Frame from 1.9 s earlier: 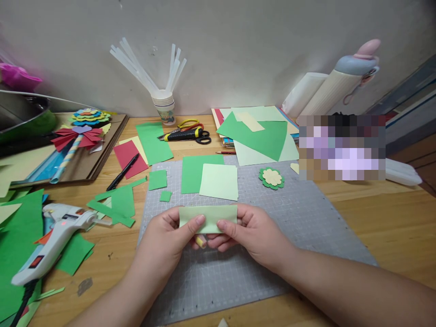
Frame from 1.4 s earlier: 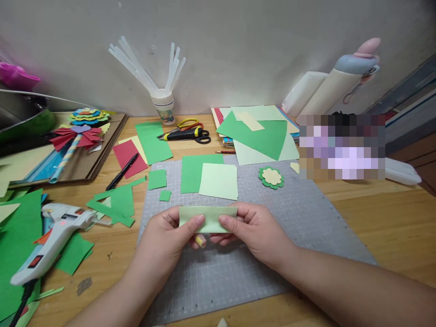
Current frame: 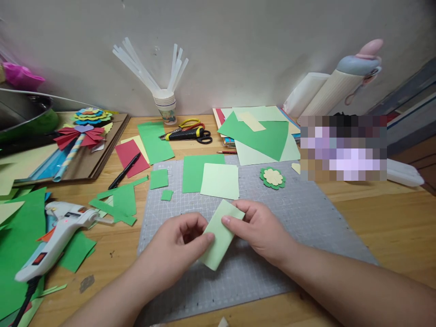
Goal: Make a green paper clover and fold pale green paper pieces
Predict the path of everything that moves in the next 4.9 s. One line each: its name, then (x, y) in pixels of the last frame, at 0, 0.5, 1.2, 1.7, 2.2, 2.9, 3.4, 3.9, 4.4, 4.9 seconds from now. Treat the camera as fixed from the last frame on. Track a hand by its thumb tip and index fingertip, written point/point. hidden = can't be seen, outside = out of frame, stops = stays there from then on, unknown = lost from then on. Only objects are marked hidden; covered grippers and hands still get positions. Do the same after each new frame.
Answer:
pale green paper square: (220, 234) (215, 221) (214, 234) (204, 230) (209, 229) (214, 235) (221, 212) (214, 216) (215, 219) (214, 220)
left hand: (215, 234)/(208, 245) (209, 220)/(202, 232) (214, 229)/(209, 238) (204, 228)/(200, 238) (206, 222)/(203, 222) (204, 226)/(203, 236) (203, 222)/(202, 195) (210, 232)/(214, 206) (206, 220)/(211, 208) (193, 205)/(190, 179)
right hand: (220, 218)/(223, 224) (220, 219)/(225, 222) (222, 228)/(219, 233) (235, 222)/(230, 231) (221, 225)/(226, 233) (225, 219)/(227, 229) (234, 192)/(236, 202) (224, 204)/(226, 215) (224, 208)/(229, 214) (226, 203)/(224, 203)

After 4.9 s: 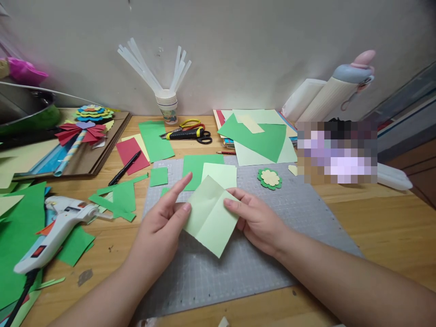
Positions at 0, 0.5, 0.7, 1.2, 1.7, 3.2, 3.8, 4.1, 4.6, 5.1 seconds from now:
pale green paper square: (212, 216) (224, 212) (221, 218) (222, 219) (211, 219) (210, 218) (210, 223) (212, 241) (217, 224) (213, 222)
left hand: (192, 201)/(190, 177) (190, 226)/(219, 216) (203, 227)/(212, 227) (214, 242)/(226, 234) (201, 212)/(191, 216) (204, 208)/(200, 213) (205, 212)/(201, 220) (209, 231)/(207, 239) (209, 223)/(200, 234) (215, 232)/(215, 230)
right hand: (224, 200)/(222, 201) (227, 195)/(218, 191) (223, 203)/(211, 204) (225, 199)/(214, 198) (229, 212)/(207, 210) (217, 215)/(210, 213) (216, 216)/(211, 219) (212, 229)/(217, 236) (214, 227)/(213, 223) (223, 211)/(225, 218)

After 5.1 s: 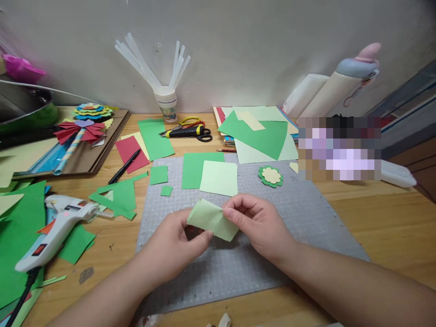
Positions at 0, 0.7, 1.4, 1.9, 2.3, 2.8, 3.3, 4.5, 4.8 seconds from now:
pale green paper square: (213, 220) (212, 228) (213, 234) (214, 233) (202, 227) (202, 215) (205, 222) (208, 208) (205, 214)
left hand: (215, 230)/(215, 229) (209, 227)/(212, 226) (195, 220)/(194, 227) (212, 224)/(210, 231) (195, 208)/(192, 217) (195, 201)/(191, 199) (196, 203)/(196, 187) (197, 216)/(198, 226) (198, 228)/(196, 241)
right hand: (223, 209)/(225, 216) (220, 228)/(218, 233) (228, 229)/(228, 239) (221, 225)/(219, 226) (227, 219)/(228, 226) (217, 214)/(215, 219) (223, 203)/(232, 213) (223, 226)/(222, 208) (221, 228)/(227, 234)

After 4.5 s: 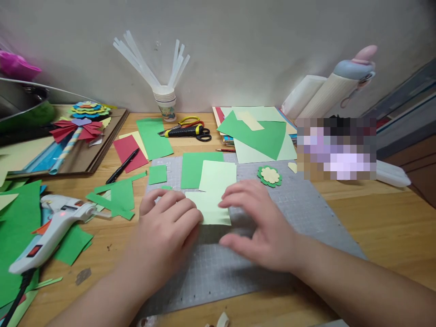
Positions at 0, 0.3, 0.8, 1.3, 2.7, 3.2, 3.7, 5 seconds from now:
pale green paper square: (208, 208) (205, 214) stops
left hand: (197, 215)/(198, 225) (198, 228)/(196, 241) (194, 221)/(186, 232) (193, 218)/(184, 229) (205, 266)/(211, 236) (206, 264)/(212, 235) stops
right hand: (224, 225)/(222, 207) (220, 227)/(226, 234) (216, 218)/(223, 222) (217, 217)/(224, 219) (220, 214)/(223, 218) (220, 214)/(222, 218) (220, 214)/(222, 218) (217, 248)/(206, 230)

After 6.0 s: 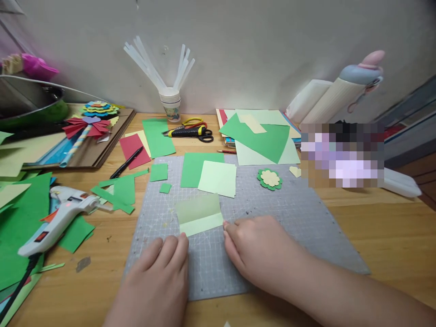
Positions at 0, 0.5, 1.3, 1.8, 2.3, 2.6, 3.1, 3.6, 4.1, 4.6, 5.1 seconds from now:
pale green paper square: (200, 215) (199, 214) (197, 215) (197, 214) (197, 214) (197, 215) (198, 215) (199, 213) (200, 214) (206, 208) (196, 183)
left hand: (178, 272)/(185, 257) (185, 232)/(182, 233) (189, 223)/(183, 232) (190, 222)/(182, 232) (192, 223)/(185, 224) (196, 225)/(191, 221) (173, 237)/(179, 220) (182, 242)/(193, 227) (179, 244)/(193, 228) (209, 223)/(209, 227) (196, 196)/(194, 199)
right hand: (230, 236)/(231, 243) (215, 221)/(215, 220) (209, 228)/(202, 229) (209, 229)/(201, 231) (208, 229)/(202, 232) (209, 229)/(202, 231) (210, 230)/(201, 230) (198, 259)/(193, 229) (225, 240)/(228, 248) (225, 198)/(225, 217) (233, 199)/(230, 178)

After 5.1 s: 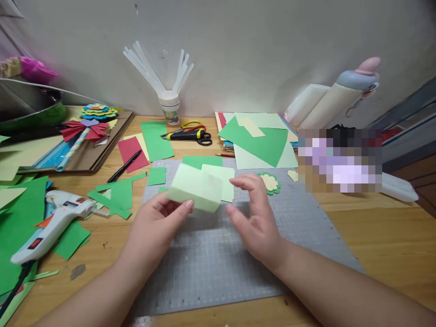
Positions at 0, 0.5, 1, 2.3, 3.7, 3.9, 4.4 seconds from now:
pale green paper square: (195, 188) (198, 206) (196, 208) (203, 217) stops
left hand: (194, 202)/(193, 204) (193, 197)/(191, 200) (191, 195)/(184, 185) (190, 243)/(200, 246) (186, 268)/(208, 237) stops
right hand: (232, 205)/(229, 184) (217, 222)/(200, 221) (209, 261)/(197, 255) (214, 234)/(214, 237) (212, 218)/(215, 221) stops

